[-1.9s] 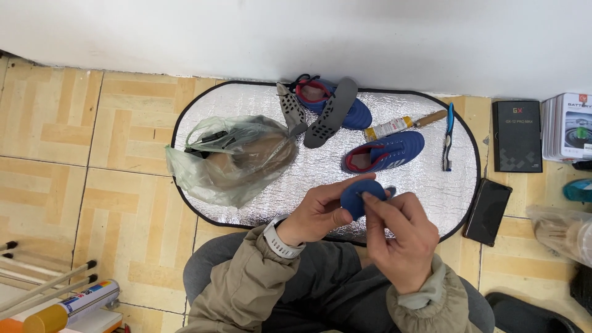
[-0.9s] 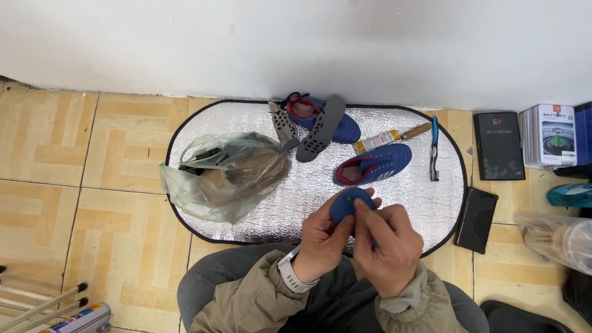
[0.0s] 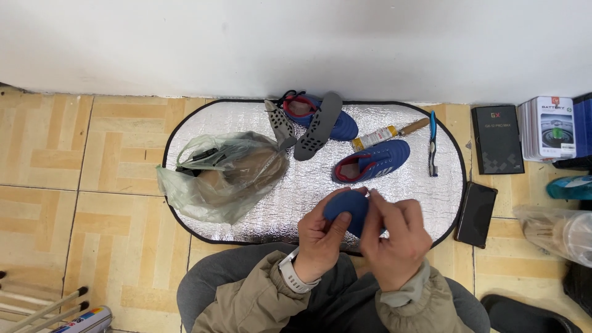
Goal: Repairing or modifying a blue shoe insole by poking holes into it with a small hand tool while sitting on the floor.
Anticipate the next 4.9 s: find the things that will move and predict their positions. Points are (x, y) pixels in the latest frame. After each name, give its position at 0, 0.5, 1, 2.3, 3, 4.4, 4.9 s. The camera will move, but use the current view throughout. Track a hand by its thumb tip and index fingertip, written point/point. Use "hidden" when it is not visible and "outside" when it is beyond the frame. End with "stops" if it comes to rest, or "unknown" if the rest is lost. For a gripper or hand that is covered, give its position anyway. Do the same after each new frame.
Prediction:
blue shoe insole: (349, 209) (355, 207) (356, 207) (384, 193) (399, 190) (375, 214) (376, 219)
wooden-handled awl: (371, 196) (383, 196) (376, 200) (368, 205) (425, 212) (458, 173) (470, 176)
left hand: (350, 216)/(352, 189) (343, 207)/(337, 188) (331, 197)/(343, 186) (353, 224)/(358, 190) (349, 247)/(359, 203) (312, 234)/(363, 195) (310, 239)/(364, 202)
right hand: (381, 204)/(381, 189) (382, 198)/(378, 189) (373, 195)/(367, 189) (378, 217)/(374, 202) (427, 187)/(424, 174) (410, 202)/(393, 191) (420, 195)/(407, 188)

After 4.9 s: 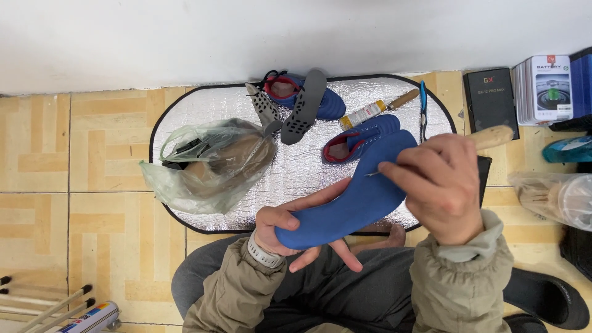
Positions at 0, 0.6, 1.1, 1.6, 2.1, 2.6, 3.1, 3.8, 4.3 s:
blue shoe insole: (358, 201) (352, 205) (350, 207) (365, 194) (341, 172) (328, 179) (299, 161) (281, 172) (310, 188)
wooden-handled awl: (449, 148) (421, 164) (413, 171) (450, 165) (374, 197) (385, 190) (347, 213) (363, 180) (377, 164)
left hand: (291, 226)/(346, 184) (296, 224)/(350, 184) (300, 225)/(350, 183) (292, 236)/(345, 184) (291, 237)/(324, 157) (292, 189)/(343, 176) (337, 196)/(331, 175) (259, 171)/(307, 166) (289, 186)/(325, 197)
right hand: (400, 173)/(385, 166) (369, 192)/(361, 185) (360, 202)/(354, 194) (459, 146)/(466, 142) (375, 157)/(376, 171) (364, 162)/(363, 136) (361, 166)/(348, 144) (366, 191)/(356, 177) (381, 169)/(384, 156)

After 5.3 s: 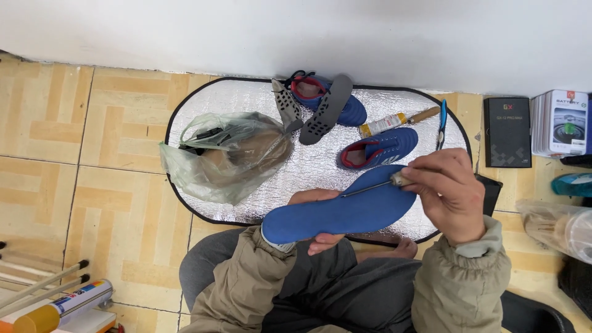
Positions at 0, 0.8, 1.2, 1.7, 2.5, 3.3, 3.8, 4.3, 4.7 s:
blue shoe insole: (342, 209) (348, 214) (343, 214) (350, 211) (361, 203) (358, 206) (360, 202) stops
wooden-handled awl: (400, 179) (399, 184) (386, 188) (397, 185) (388, 188) (387, 187) (379, 192) (382, 191) (413, 174)
left hand: (332, 187)/(327, 227) (340, 187)/(329, 230) (341, 187)/(332, 231) (343, 183)/(336, 226) (345, 180)/(362, 216) (348, 181)/(365, 217) (349, 181)/(371, 214) (341, 177)/(359, 217) (345, 183)/(371, 211)
right hand: (398, 179)/(397, 175) (402, 180)/(398, 180) (393, 183)/(389, 182) (402, 180)/(396, 182) (396, 180)/(389, 184) (390, 182)/(386, 184) (390, 183)/(381, 187) (397, 182)/(381, 187) (413, 182)/(416, 171)

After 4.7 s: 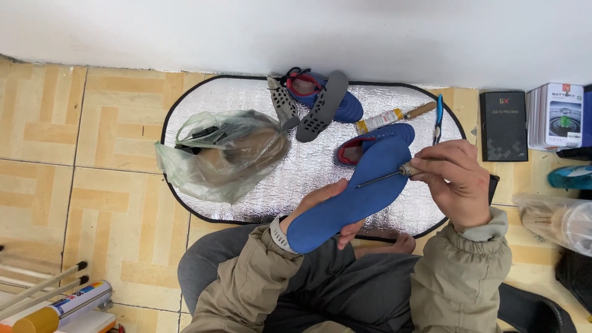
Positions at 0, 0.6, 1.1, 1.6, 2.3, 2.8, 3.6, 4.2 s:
blue shoe insole: (356, 197) (353, 201) (351, 205) (350, 205) (340, 180) (320, 185) (320, 188) (328, 188)
wooden-handled awl: (409, 169) (399, 176) (394, 180) (410, 175) (416, 157) (374, 166) (350, 178) (347, 187)
left hand: (341, 179)/(367, 207) (340, 181)/(364, 212) (340, 176)/(347, 218) (342, 176)/(340, 223) (330, 200)/(354, 159) (309, 186)/(329, 137) (275, 170)/(334, 146) (306, 199)/(343, 151)
right hand: (409, 177)/(411, 167) (407, 181)/(404, 171) (404, 175)/(399, 175) (414, 169)/(411, 170) (414, 162)/(412, 151) (373, 172)/(359, 154) (357, 188)/(344, 161) (345, 199)/(347, 185)

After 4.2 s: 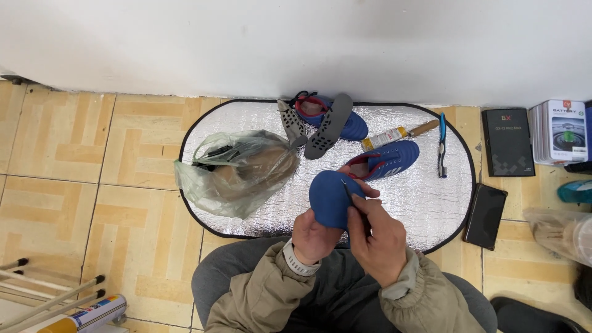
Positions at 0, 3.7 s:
wooden-handled awl: (353, 201) (339, 213)
right hand: (352, 212)/(354, 199) (341, 224)/(341, 212)

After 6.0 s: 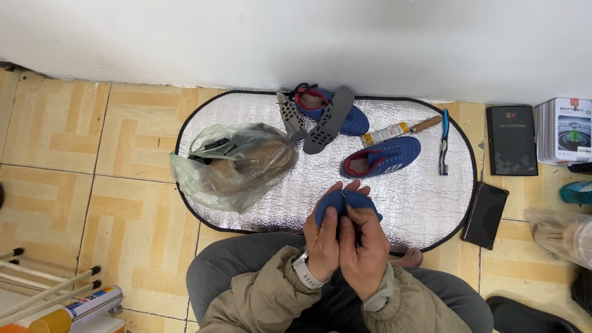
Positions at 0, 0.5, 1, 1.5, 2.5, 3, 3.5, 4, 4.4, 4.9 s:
blue shoe insole: hidden (335, 207) (332, 247) (335, 245) (343, 245) (342, 244) stops
wooden-handled awl: (348, 208) (385, 199) (378, 204) (383, 204) (391, 208) (387, 211) (386, 214) (386, 215) (386, 211) (382, 211)
right hand: (344, 224)/(346, 212) (384, 205)/(378, 193) (343, 230)/(341, 201) (368, 208)/(353, 202) (383, 207)/(361, 203) (375, 220)/(363, 206) (375, 223)/(362, 208) (378, 226)/(362, 211) (374, 225)/(360, 209) (372, 227)/(356, 211)

